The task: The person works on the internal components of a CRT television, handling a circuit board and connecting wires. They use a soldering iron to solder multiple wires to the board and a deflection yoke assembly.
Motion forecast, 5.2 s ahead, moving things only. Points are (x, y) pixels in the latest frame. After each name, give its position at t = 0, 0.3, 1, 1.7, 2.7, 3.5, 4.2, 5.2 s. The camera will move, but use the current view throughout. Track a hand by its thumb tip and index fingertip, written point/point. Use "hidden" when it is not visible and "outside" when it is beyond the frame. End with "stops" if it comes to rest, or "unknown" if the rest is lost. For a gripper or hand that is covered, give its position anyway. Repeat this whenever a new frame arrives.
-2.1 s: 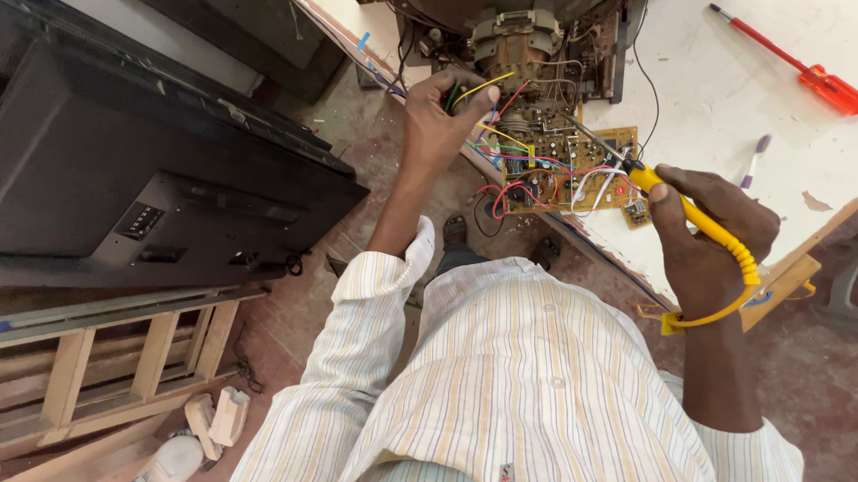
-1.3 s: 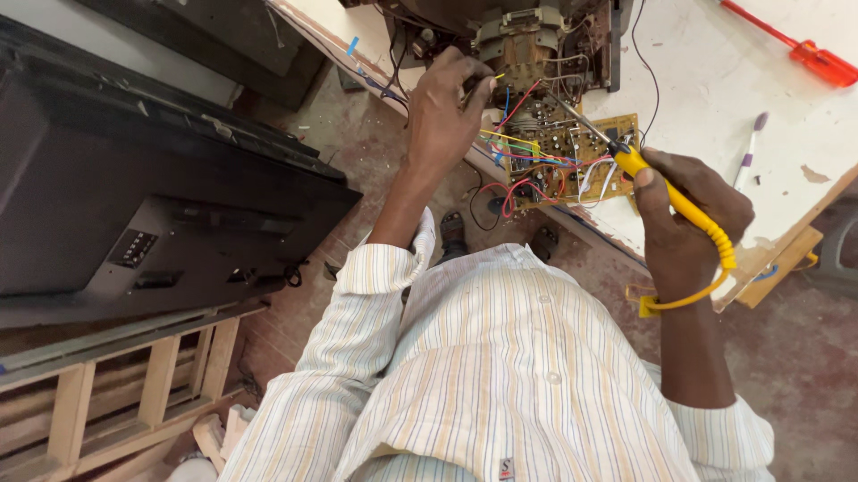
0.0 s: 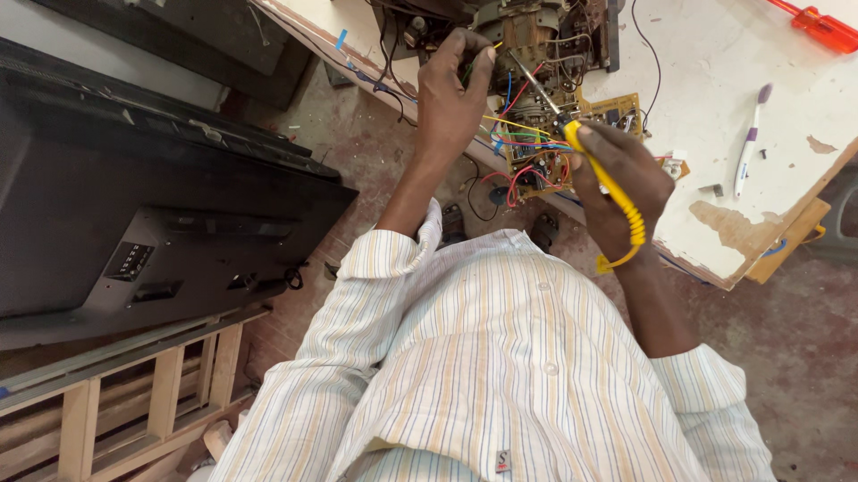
yellow soldering iron: (582, 145) (571, 149) (566, 149) (571, 144) (570, 135) (573, 133) (570, 131) (572, 142)
left hand: (489, 52)/(486, 54) (492, 53)/(490, 53) (490, 62)/(490, 62) (485, 62)/(485, 65) (481, 63)/(477, 68) (481, 65)/(478, 70) stops
right hand: (576, 152)/(582, 128) (567, 161)/(570, 137) (559, 163)/(560, 143) (567, 158)/(568, 132) (567, 142)/(570, 118) (575, 128)/(576, 109) (570, 127)/(571, 108) (574, 144)/(580, 125)

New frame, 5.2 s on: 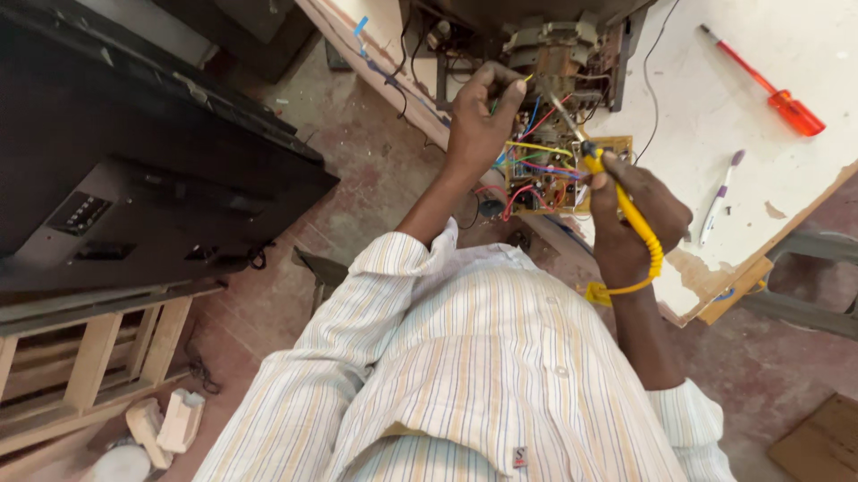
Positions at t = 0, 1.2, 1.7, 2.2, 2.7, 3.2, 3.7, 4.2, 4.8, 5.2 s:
yellow soldering iron: (601, 170) (600, 171) (590, 173) (596, 165) (599, 158) (635, 129) (603, 159) (596, 164) (633, 116) (625, 134)
right hand: (601, 172)/(611, 155) (604, 168)/(609, 156) (590, 168)/(602, 157) (596, 161)/(605, 149) (600, 150)/(604, 146) (626, 128)/(623, 115) (603, 151)/(609, 139) (598, 159)/(600, 150) (624, 114)/(620, 101) (625, 133)/(623, 119)

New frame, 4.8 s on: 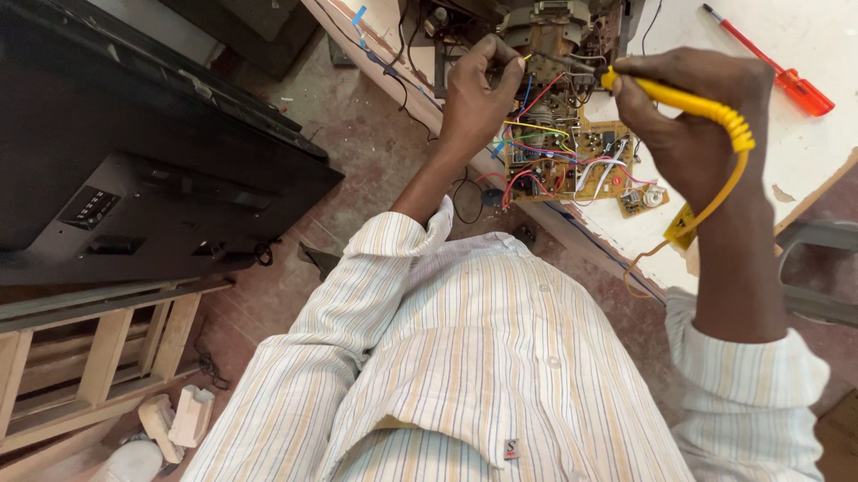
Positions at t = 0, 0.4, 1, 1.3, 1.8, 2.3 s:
yellow soldering iron: (635, 84) (627, 105) (622, 136) (626, 136) (633, 137) (626, 136)
right hand: (626, 82)/(622, 69) (627, 104)/(625, 90) (625, 130)/(627, 118) (633, 128)/(633, 118) (643, 132)/(636, 120) (634, 128)/(629, 120)

